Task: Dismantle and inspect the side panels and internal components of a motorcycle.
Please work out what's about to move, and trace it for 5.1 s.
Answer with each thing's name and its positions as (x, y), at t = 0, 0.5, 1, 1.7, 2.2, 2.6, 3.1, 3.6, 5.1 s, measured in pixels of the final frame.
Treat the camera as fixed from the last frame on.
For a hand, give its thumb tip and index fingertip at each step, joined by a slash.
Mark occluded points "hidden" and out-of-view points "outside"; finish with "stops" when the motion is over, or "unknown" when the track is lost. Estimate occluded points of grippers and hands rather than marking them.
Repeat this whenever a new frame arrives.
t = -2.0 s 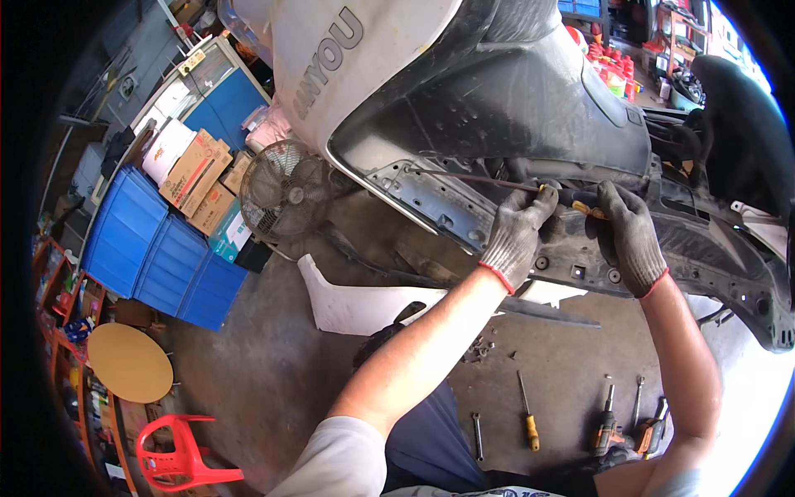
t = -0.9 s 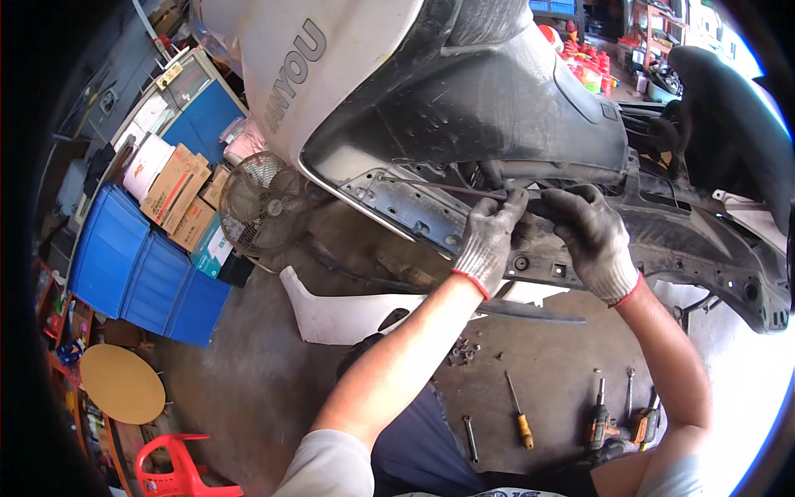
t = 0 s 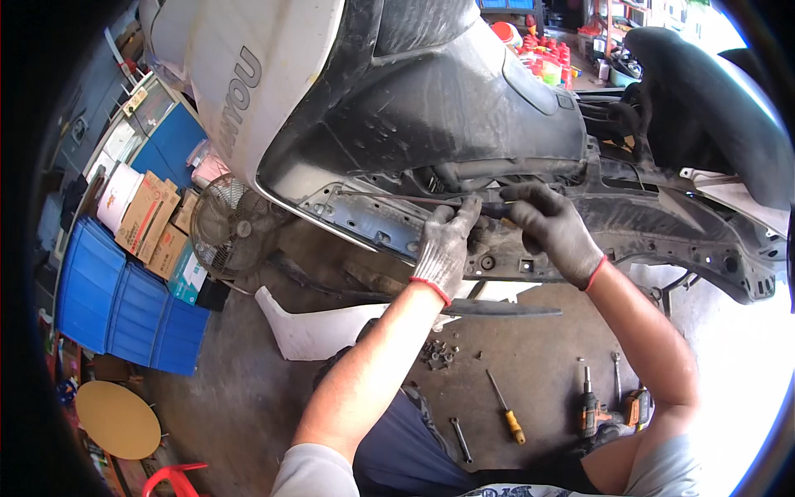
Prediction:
long screwdriver with black and yellow handle: (440, 201) (438, 198) (442, 194) (448, 194) (446, 200) (448, 205) (449, 202) (449, 199) (482, 260)
left hand: (474, 196)/(481, 213) (471, 193)/(475, 207) (471, 199)/(476, 208) (486, 260)/(485, 259) (408, 349)/(405, 347) (425, 351)/(416, 345) (421, 349)/(411, 343) (437, 311)/(435, 312) (345, 219)/(358, 223)
right hand: (512, 217)/(508, 201) (519, 210)/(506, 187) (513, 205)/(507, 182) (522, 203)/(512, 180) (506, 217)/(497, 191) (502, 227)/(492, 202) (503, 218)/(497, 195) (514, 219)/(510, 193) (564, 297)/(555, 265)

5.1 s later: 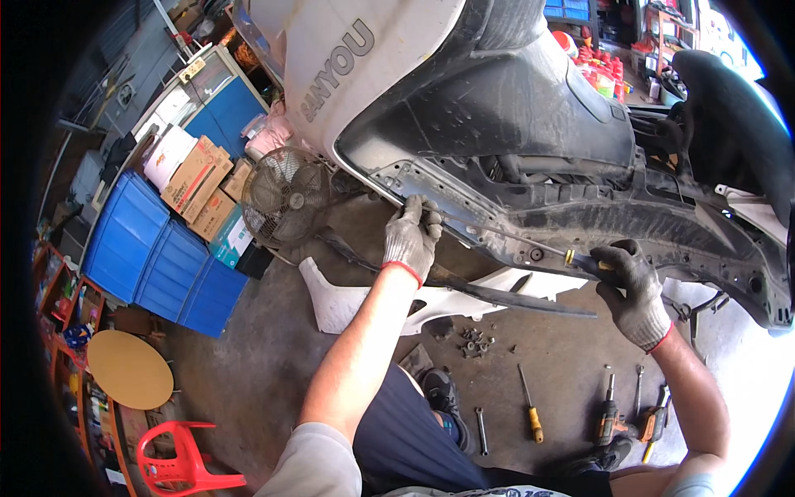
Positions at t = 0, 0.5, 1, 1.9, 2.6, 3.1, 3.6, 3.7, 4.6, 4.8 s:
long screwdriver with black and yellow handle: (537, 245) (528, 224) (507, 211) (504, 194) (501, 195) (499, 194) (504, 188) (500, 188) (491, 187) (490, 189)
small metal screw: hidden hidden (426, 190) (405, 183) (403, 184) (399, 184) (402, 185) (403, 185) (398, 184) (397, 183)
left hand: (412, 194)/(423, 200) (414, 186)/(427, 184) (435, 187)/(443, 183) (537, 191)/(546, 200) (538, 188)/(547, 194) (543, 192)/(551, 198) (532, 186)/(544, 197) stops
right hand: (606, 289)/(600, 256) (601, 268)/(593, 238) (581, 244)/(570, 214) (573, 206)/(572, 187) (577, 206)/(572, 187) (580, 203)/(573, 202) (575, 206)/(571, 176) (576, 196)/(572, 191) (569, 191)/(568, 175) (578, 186)/(570, 192)

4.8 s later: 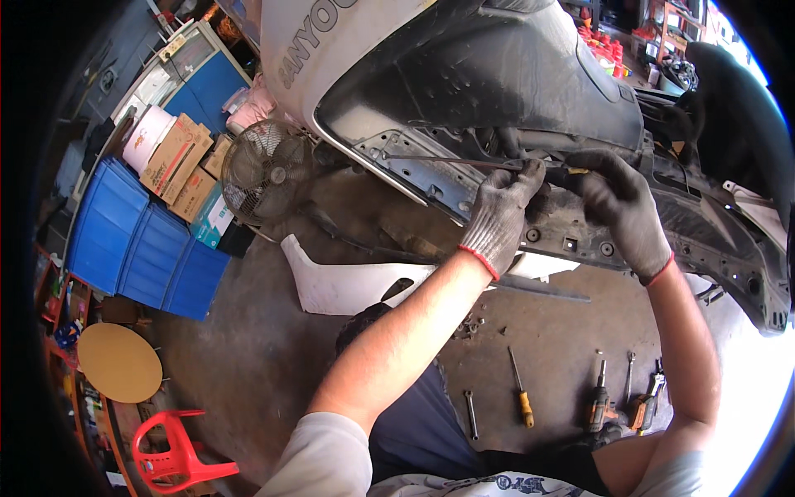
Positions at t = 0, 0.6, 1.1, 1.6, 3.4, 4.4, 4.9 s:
long screwdriver with black and yellow handle: (489, 164) (494, 167) (492, 163) (489, 160) (511, 177) (546, 343) (552, 353)
left hand: (535, 160)/(544, 176) (538, 163)/(547, 184) (532, 161)/(541, 175) (530, 162)/(536, 177) (511, 177)/(523, 190) (447, 227)/(448, 228) (439, 228)/(435, 226)
right hand: (587, 167)/(577, 173) (589, 177)/(577, 172) (578, 178)/(578, 155) (578, 173)/(577, 150) (558, 208)/(555, 187) (556, 358)/(557, 348) (448, 358)/(450, 351)

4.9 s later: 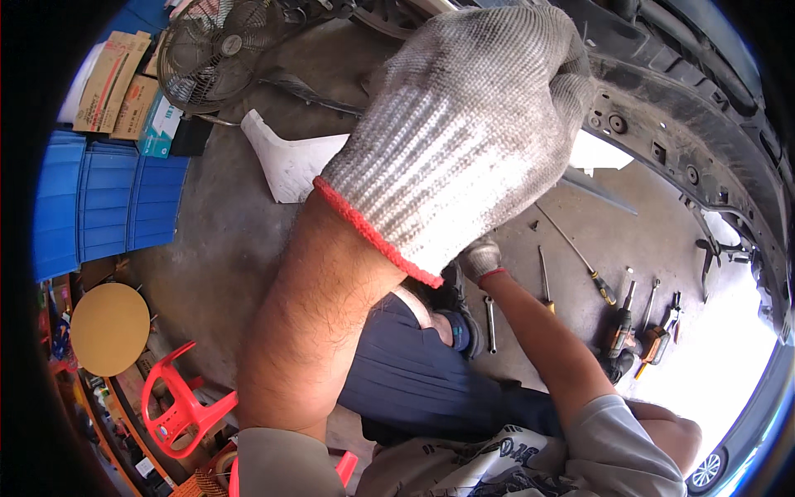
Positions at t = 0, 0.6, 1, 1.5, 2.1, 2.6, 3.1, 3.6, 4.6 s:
small dark fastener: hidden (481, 233) (576, 221) (598, 220) (594, 216) (601, 199) (605, 98) (542, 10) hidden
left hand: (579, 82)/(552, 75) (574, 105)/(560, 90) (592, 192)/(588, 178) (603, 225)/(593, 218) (604, 209)/(600, 200) (604, 192)/(602, 187) (617, 89)/(608, 91) outside outside
right hand: (460, 251)/(461, 241) (472, 241)/(470, 237) (589, 235)/(576, 219) (593, 229)/(597, 217) (601, 221)/(590, 217) (604, 209)/(592, 206) (611, 111)/(600, 124) (554, 2)/(550, 8) outside

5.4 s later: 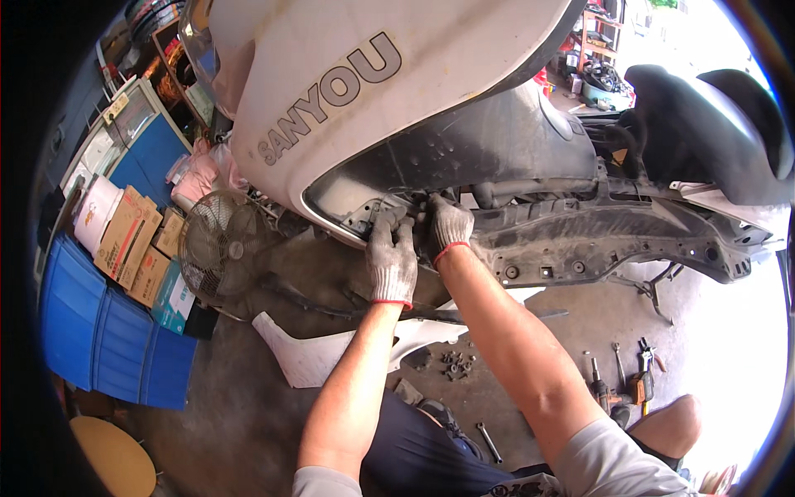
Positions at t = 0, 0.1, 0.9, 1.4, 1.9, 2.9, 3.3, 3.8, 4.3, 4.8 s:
left hand: (406, 220)/(402, 212) (411, 221)/(406, 212) (434, 199)/(421, 203) (424, 202)/(416, 202) (426, 198)/(415, 200) (426, 200)/(416, 200) (425, 198)/(416, 202) (424, 199)/(415, 206) (434, 209)/(418, 209) (430, 209)/(420, 218)
right hand: (429, 198)/(428, 195) (431, 199)/(427, 201) (436, 206)/(434, 201) (433, 204)/(434, 203) (434, 199)/(437, 197) (442, 212)/(443, 196) (470, 256)/(473, 239) (520, 350)/(514, 343) (534, 354)/(528, 348) (536, 349)/(530, 342)

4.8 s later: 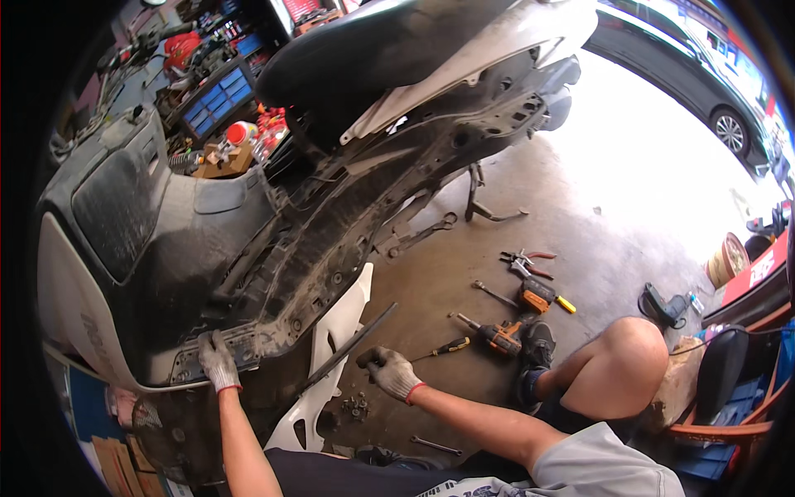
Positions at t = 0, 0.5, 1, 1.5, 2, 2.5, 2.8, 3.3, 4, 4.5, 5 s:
small dark fastener: hidden hidden hidden hidden (391, 380) (372, 384) (334, 383) (338, 378) (333, 380) (331, 383) (327, 378)
left hand: (215, 330)/(218, 339) (214, 332)/(218, 338) (214, 332)/(210, 333) (207, 342)/(211, 349) (202, 366)/(205, 364) (233, 362)/(234, 357) (312, 383)/(312, 378) (332, 381)/(329, 376) (324, 381)/(326, 381) (328, 386)/(327, 383) (320, 378)/(323, 377)
right hand: (369, 363)/(363, 360) (372, 353)/(366, 349) (372, 357)/(368, 353) (451, 322)/(446, 315) (396, 383)/(391, 376) (371, 381)/(370, 379) (341, 376)/(335, 374) (342, 378)/(341, 375) (337, 381)/(334, 371) (334, 387)/(332, 379) (327, 382)/(327, 372)

